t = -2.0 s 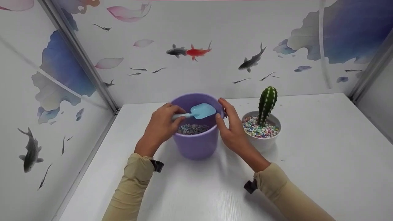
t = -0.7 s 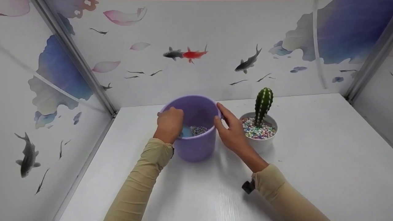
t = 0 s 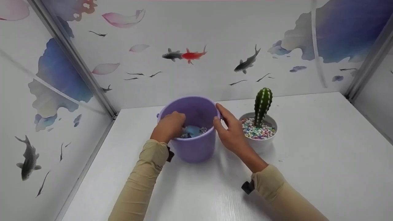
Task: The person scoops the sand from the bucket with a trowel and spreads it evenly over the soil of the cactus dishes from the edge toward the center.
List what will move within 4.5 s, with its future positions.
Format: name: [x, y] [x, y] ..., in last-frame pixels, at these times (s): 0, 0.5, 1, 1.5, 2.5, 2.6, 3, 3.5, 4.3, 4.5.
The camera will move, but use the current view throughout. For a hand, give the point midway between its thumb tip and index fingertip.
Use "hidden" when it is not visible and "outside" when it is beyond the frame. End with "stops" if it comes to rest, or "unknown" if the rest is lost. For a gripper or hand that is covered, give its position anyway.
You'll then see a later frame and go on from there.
light blue trowel: [190, 130] [192, 131] [194, 129] [193, 128] [193, 121] [192, 120] [192, 118] [192, 115] [199, 112] [203, 112]
left hand: [184, 131] [189, 131] [188, 129] [188, 128] [184, 125] [184, 126] [184, 125] [182, 121] [188, 118] [192, 119]
right hand: [219, 111] [219, 111] [219, 111] [218, 112] [219, 112] [219, 112] [219, 112] [218, 112] [229, 116] [240, 116]

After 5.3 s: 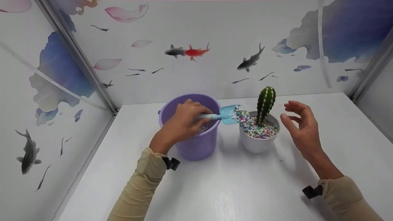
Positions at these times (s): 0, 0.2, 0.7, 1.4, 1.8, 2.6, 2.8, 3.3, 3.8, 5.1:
light blue trowel: [225, 115] [227, 115] [231, 116] [237, 120] [239, 122] [241, 125] [241, 126] [242, 128] [242, 129] [244, 131]
left hand: [213, 120] [216, 119] [221, 121] [227, 122] [229, 124] [231, 127] [232, 127] [233, 128] [234, 130] [236, 131]
right hand: [287, 109] [279, 114] [268, 125] [267, 129] [266, 129] [268, 129] [267, 130] [264, 131] stops

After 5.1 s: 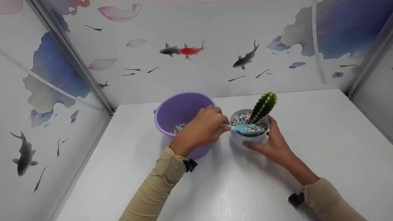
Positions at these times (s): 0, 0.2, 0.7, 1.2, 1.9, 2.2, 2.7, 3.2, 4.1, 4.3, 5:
light blue trowel: [239, 129] [240, 129] [241, 130] [240, 130] [238, 129] [237, 130] [238, 130] [243, 131] [245, 132] [243, 130] [231, 123]
left hand: [232, 129] [232, 129] [234, 129] [233, 129] [229, 129] [228, 129] [231, 130] [235, 130] [236, 131] [234, 130] [222, 120]

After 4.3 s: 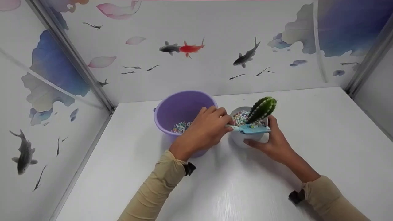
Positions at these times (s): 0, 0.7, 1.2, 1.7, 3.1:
light blue trowel: [244, 129] [231, 122] [229, 112] [227, 110] [195, 101]
left hand: [235, 128] [222, 119] [218, 110] [216, 105] [184, 107]

